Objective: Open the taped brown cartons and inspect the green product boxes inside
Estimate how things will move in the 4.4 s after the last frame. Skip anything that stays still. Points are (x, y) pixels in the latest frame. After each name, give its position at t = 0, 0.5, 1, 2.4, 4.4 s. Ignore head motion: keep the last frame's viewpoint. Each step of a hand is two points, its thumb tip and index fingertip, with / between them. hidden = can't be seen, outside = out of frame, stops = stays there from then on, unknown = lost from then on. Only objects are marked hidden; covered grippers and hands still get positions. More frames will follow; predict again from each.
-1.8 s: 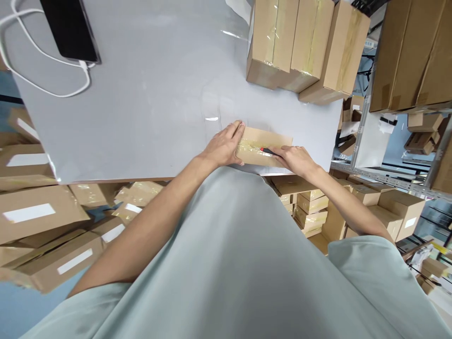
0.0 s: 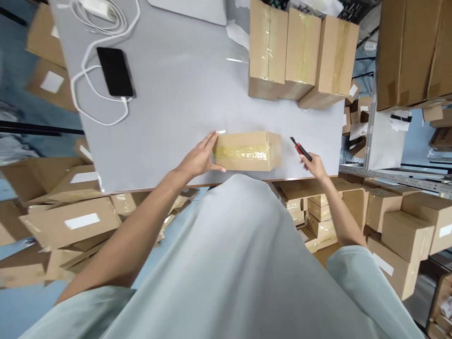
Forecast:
small taped brown carton: (246, 152) (232, 156) (229, 158) (229, 159) (226, 157)
red and black utility knife: (302, 151) (262, 146) hidden (233, 198) (258, 167)
left hand: (229, 172)/(218, 131) (216, 168)/(210, 138) (203, 157)/(206, 150) (206, 158)/(211, 152) (245, 145)/(249, 136)
right hand: (299, 151)/(301, 160) (253, 153)/(260, 156) unknown

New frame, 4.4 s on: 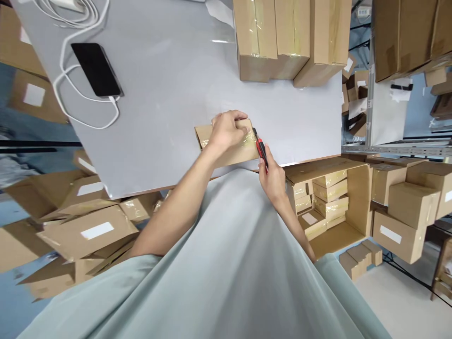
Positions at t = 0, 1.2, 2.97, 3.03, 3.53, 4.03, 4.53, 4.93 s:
small taped brown carton: (227, 144) (228, 145) (235, 135) (236, 134) (236, 139) (234, 129) (233, 131) (233, 135)
red and black utility knife: (261, 150) (261, 170) (281, 147) stops
left hand: (245, 129)/(248, 119) (247, 131)/(250, 123) (203, 137)/(207, 133) (202, 136)/(205, 132) (211, 161)/(201, 145) (212, 159)/(197, 139) (227, 145)/(227, 129) (195, 152)/(187, 132)
right hand: (262, 162)/(264, 145) (265, 182)/(270, 164) (265, 131)/(262, 131) (265, 132)/(265, 129) (263, 128)/(259, 116) (253, 94)/(257, 100) (247, 137)/(242, 127) (274, 138)/(274, 124)

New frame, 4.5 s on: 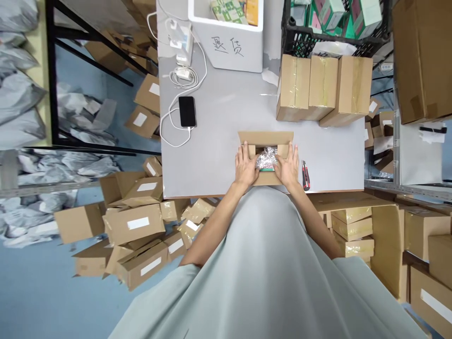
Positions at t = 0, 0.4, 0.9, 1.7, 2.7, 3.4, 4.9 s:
green and pink product box: (266, 167) (266, 167) (266, 167) (268, 165) (268, 161) (266, 162) (255, 158)
left hand: (259, 169)/(261, 156) (235, 171)/(233, 155) (254, 164)/(255, 150) (257, 159)/(260, 152) (257, 158)/(262, 151) (252, 158)/(260, 145) (238, 135)/(247, 138)
right hand: (276, 163)/(274, 156) (299, 167)/(300, 155) (292, 160)/(289, 156) (281, 163)/(278, 158) (281, 167)/(279, 156) (280, 167)/(276, 158) (269, 169)/(263, 171)

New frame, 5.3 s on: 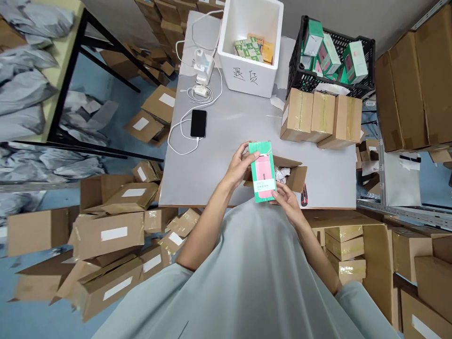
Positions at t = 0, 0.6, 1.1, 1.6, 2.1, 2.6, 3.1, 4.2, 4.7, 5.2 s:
green and pink product box: (263, 171) (264, 167) (263, 174) (263, 168) (261, 174) (261, 171) (262, 173) (263, 172) (269, 176) (272, 173)
left hand: (260, 152)/(255, 145) (262, 151)/(250, 134) (259, 156)/(255, 144) (263, 153)/(248, 134) (255, 154)/(252, 144) (253, 150)/(246, 136) (256, 153)/(249, 144) (264, 156)/(256, 143) (256, 156)/(254, 157) (262, 183)/(267, 173)
right hand: (272, 192)/(270, 182) (262, 192)/(277, 169) (268, 198)/(266, 177) (261, 193)/(277, 167) (267, 197)/(266, 177) (265, 192)/(278, 167) (265, 193)/(276, 170) (258, 192)/(278, 166) (270, 195)/(276, 171) (273, 192)/(275, 168)

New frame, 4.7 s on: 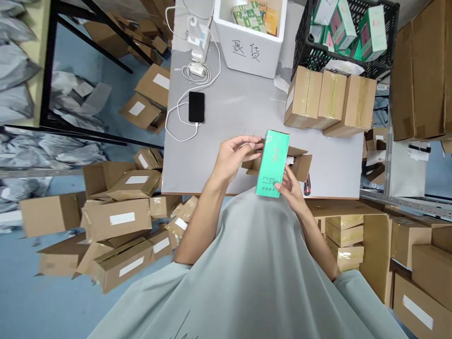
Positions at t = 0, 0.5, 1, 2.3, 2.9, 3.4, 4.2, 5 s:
green and pink product box: (273, 164) (277, 161) (276, 165) (285, 165) (273, 185) (298, 153) (294, 158) (292, 127)
left hand: (260, 142)/(257, 143) (266, 172)/(271, 162) (277, 188)/(268, 159) (269, 170)/(271, 170) (259, 145)/(267, 149) (262, 153)/(270, 165) (273, 163)/(277, 165) (283, 152)/(271, 141)

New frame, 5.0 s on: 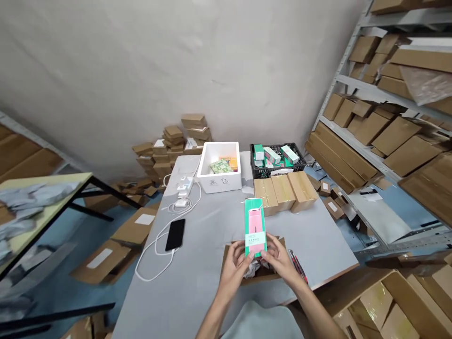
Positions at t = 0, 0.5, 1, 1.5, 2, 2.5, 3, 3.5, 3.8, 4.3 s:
green and pink product box: (255, 227) (286, 201) (291, 168) (284, 159) (282, 160) (280, 159) (276, 160) (280, 155) stops
left hand: (253, 251)/(246, 243) (290, 216)/(283, 213) (292, 175)/(287, 175) (286, 158)/(283, 161) (283, 161)/(280, 163) (281, 162)/(278, 162) (278, 162)/(275, 164) (274, 171)/(270, 168) (234, 217)/(227, 216) (235, 267)/(231, 269)
right hand: (261, 253)/(262, 234) (297, 216)/(295, 212) (299, 174)/(297, 175) (288, 158)/(288, 161) (286, 160)/(285, 163) (286, 161)/(283, 163) (281, 163)/(279, 166) (281, 166)/(280, 168) (294, 208)/(289, 209) unknown

